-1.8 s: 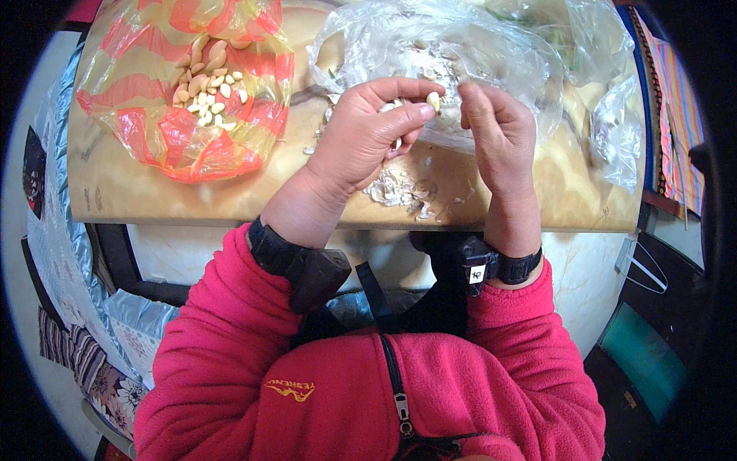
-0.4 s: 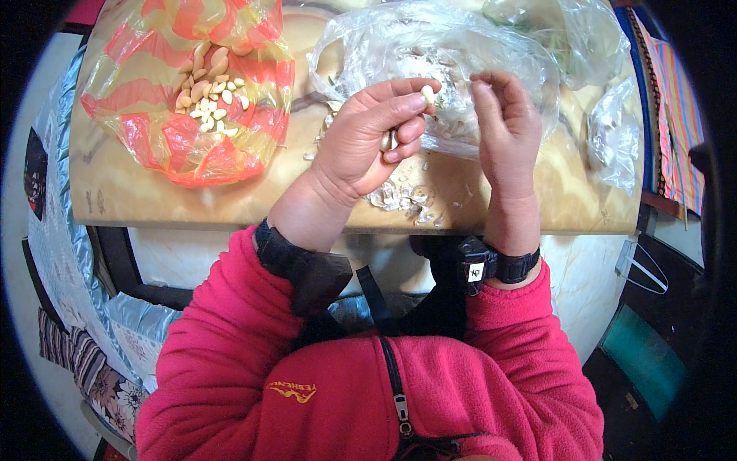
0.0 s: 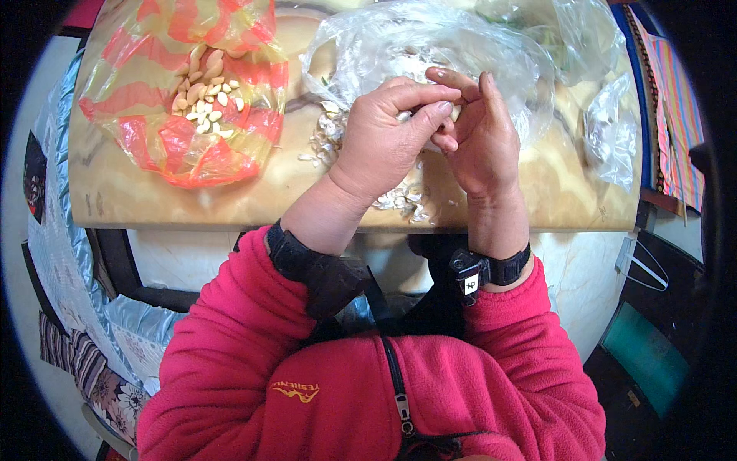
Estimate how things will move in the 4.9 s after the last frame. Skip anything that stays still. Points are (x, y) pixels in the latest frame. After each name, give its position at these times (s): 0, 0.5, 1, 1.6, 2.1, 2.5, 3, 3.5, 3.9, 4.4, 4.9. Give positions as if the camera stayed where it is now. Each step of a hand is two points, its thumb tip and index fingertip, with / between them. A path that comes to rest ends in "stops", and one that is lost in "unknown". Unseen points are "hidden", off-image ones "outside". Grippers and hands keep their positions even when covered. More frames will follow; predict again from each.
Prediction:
handful of garlic cloves: (404, 116) (408, 113) (418, 118) (413, 138) hidden hidden hidden hidden (411, 146) (410, 140) (406, 139)
garlic clove: hidden (425, 100) (437, 101) (457, 95) (452, 99) (459, 108) (464, 112) (463, 109) (453, 112) (453, 106) (444, 100)
left hand: (448, 106)/(458, 95) (358, 54)/(435, 56) (360, 52)/(449, 58) (436, 91)/(451, 97) (444, 99)/(448, 94) (451, 109)/(455, 99) (455, 116)/(457, 107) (456, 112)/(456, 106) (441, 103)/(454, 107) (437, 104)/(454, 99) (433, 101)/(445, 93)
right hand: (488, 76)/(434, 73) (473, 94)/(479, 97) (447, 109)/(453, 93) (460, 103)/(468, 84) (463, 107)/(457, 109) (468, 115)/(456, 117) (472, 117)/(462, 121) (470, 114)/(466, 116) (469, 114)/(464, 118) (485, 110)/(475, 110) (490, 101)/(479, 105)

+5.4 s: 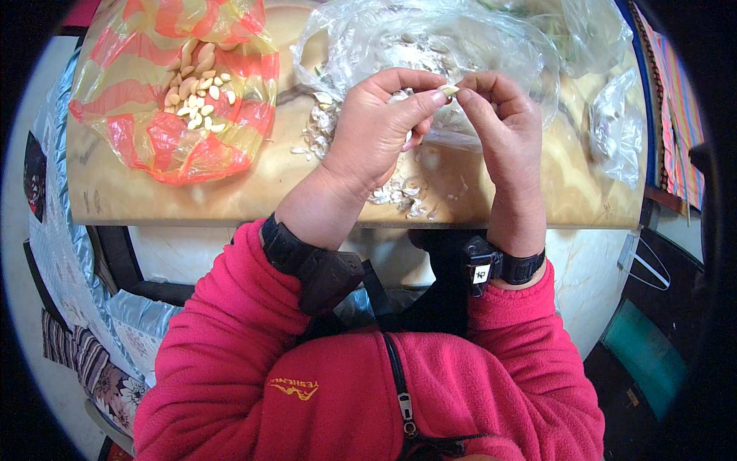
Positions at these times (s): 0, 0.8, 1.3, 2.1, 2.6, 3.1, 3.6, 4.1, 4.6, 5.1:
garlic clove: (448, 91) (450, 103) (453, 105) (433, 86) (444, 100) (437, 89) (441, 87) (445, 95) (449, 98) (441, 93)
left hand: (441, 95)/(443, 84) (438, 102)/(450, 101) (451, 106)/(452, 102) (417, 80)/(433, 80) (433, 92)/(443, 91) (421, 86)/(442, 73) (429, 90)/(440, 79) (439, 98)/(443, 88) (442, 99)/(449, 91) (426, 94)/(449, 89)
right hand: (462, 94)/(459, 88) (463, 102)/(462, 100) (464, 106)/(464, 105) (469, 91)/(471, 84) (463, 98)/(464, 97) (490, 84)/(488, 94) (452, 98)/(457, 92) (456, 106)/(456, 100) (458, 105)/(458, 106) (480, 97)/(480, 94)

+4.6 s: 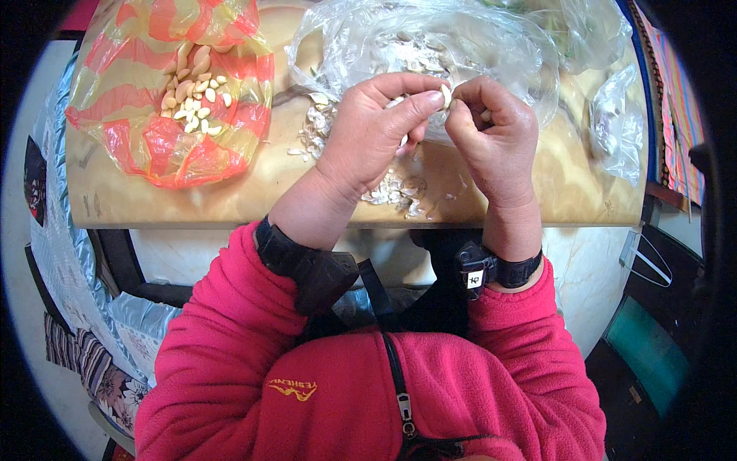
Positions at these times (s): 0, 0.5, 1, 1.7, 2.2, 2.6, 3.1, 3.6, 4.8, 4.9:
handful of garlic cloves: (403, 137) (397, 133) (393, 129) (397, 128) (403, 111) (395, 108) (396, 133) hidden hidden hidden
garlic clove: (446, 97) (437, 91) (430, 81) hidden hidden hidden hidden hidden hidden hidden
garlic clove: hidden hidden hidden hidden (423, 134) (428, 115) (443, 90) (448, 100) (453, 108) (450, 108)
left hand: (439, 98)/(446, 90) (423, 93)/(447, 87) (415, 83)/(437, 75) (406, 73)/(432, 68) (358, 53)/(432, 57) (378, 60)/(424, 57) (425, 88)/(439, 85) (433, 98)/(440, 88) (440, 98)/(447, 96) (440, 98)/(447, 97)
right hand: (456, 103)/(456, 104) (477, 94)/(477, 92) (482, 75)/(473, 81) (479, 71)/(442, 70) (446, 99)/(447, 86) (431, 124)/(429, 105) (448, 97)/(452, 92) (457, 109)/(445, 114) (455, 106)/(451, 111) (453, 107)/(451, 112)

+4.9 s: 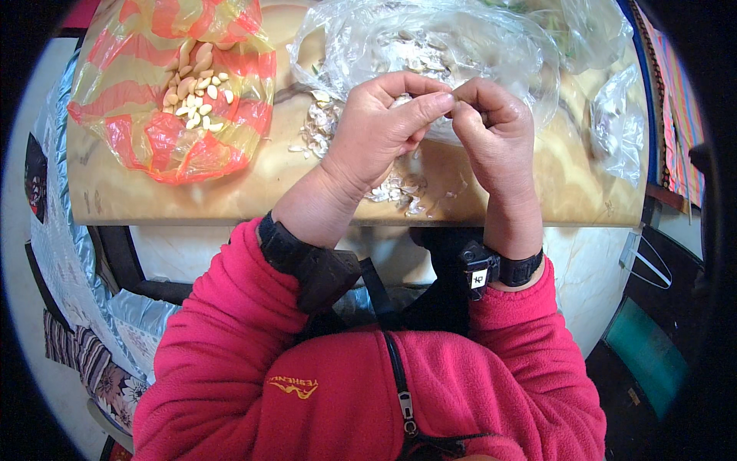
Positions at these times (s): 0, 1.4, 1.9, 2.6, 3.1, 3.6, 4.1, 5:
garlic clove: (451, 106) (428, 81) (436, 88) (441, 97) (444, 99) stops
left hand: (441, 96)/(448, 95) (415, 79)/(428, 76) (428, 89)/(431, 89) (427, 97)/(440, 90) (432, 97)/(436, 94) (434, 99)/(442, 100) (431, 86)/(439, 92) (430, 87)/(442, 93)
right hand: (455, 105)/(452, 110) (445, 94)/(450, 86) (445, 99)/(448, 89) (477, 88)/(475, 88) (453, 99)/(452, 95) (460, 108)/(461, 108) (462, 108)/(461, 111) (458, 109)/(454, 111)

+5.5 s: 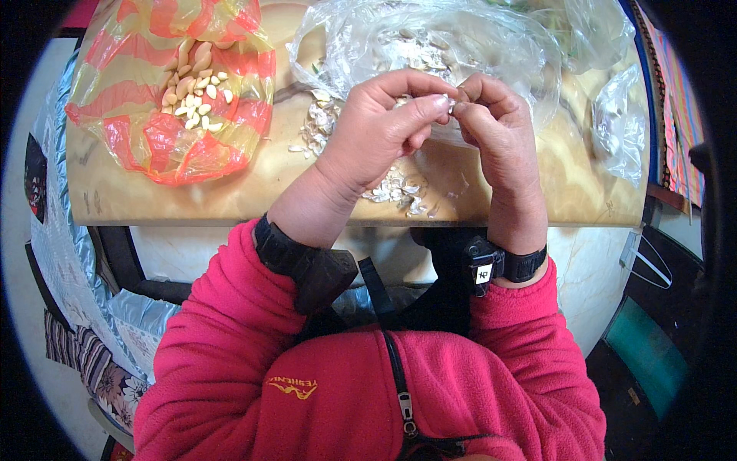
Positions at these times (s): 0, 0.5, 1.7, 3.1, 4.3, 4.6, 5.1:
handful of garlic cloves: (402, 128) (401, 128) (411, 114) (401, 130) (395, 114) (404, 115) (401, 127)
garlic clove: (449, 104) (436, 93) hidden hidden hidden hidden hidden
garlic clove: hidden hidden (416, 93) (439, 90) hidden hidden hidden
garlic clove: hidden hidden hidden hidden hidden (422, 93) (442, 84)
left hand: (437, 99)/(450, 90) (422, 84)/(436, 82) (379, 55)/(439, 62) (424, 82)/(441, 79) (371, 48)/(421, 62) (352, 47)/(426, 58) (414, 78)/(434, 77)
right hand: (458, 105)/(455, 110) (484, 95)/(477, 99) (506, 68)/(476, 70) (466, 91)/(452, 90) (473, 78)/(474, 78) (444, 102)/(442, 82) (457, 91)/(455, 82)

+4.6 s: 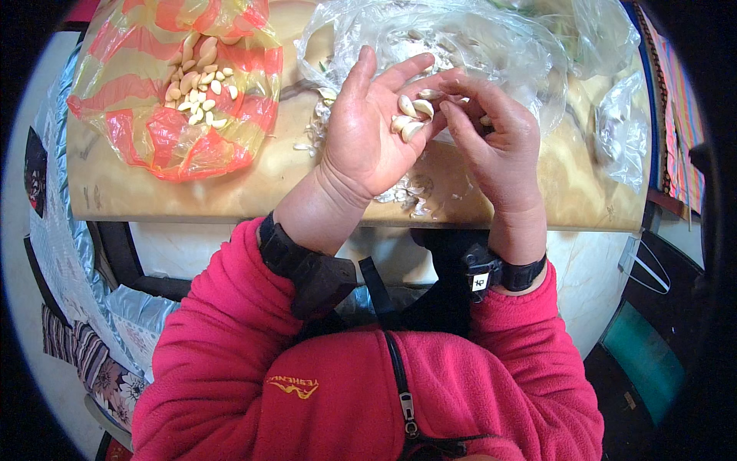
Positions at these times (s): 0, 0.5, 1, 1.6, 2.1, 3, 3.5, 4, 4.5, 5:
handful of garlic cloves: (411, 116) (408, 128) (408, 133) (404, 128) (405, 133) (408, 142) (408, 144) (409, 145) (407, 139) hidden
garlic clove: (430, 95) (449, 86) (452, 96) (443, 93) (448, 104) (454, 104) (447, 103) (458, 113) (452, 103) (447, 104)
left hand: (361, 46)/(434, 59) (423, 79)/(442, 79) (434, 92)/(436, 90) (434, 89)/(442, 81) (438, 103)/(446, 94) (442, 102)/(453, 93) (440, 102)/(449, 93) (445, 111)/(464, 93) (439, 103)/(452, 95) (444, 106)/(446, 101)
right hand: (451, 104)/(449, 84) (464, 93)/(463, 85) (456, 102)/(457, 87) (456, 104)/(455, 95) (461, 114)/(460, 111) (464, 113)/(466, 108) (460, 114)/(460, 106) (473, 106)/(466, 103) (474, 101)/(469, 100) (458, 101)/(462, 95)

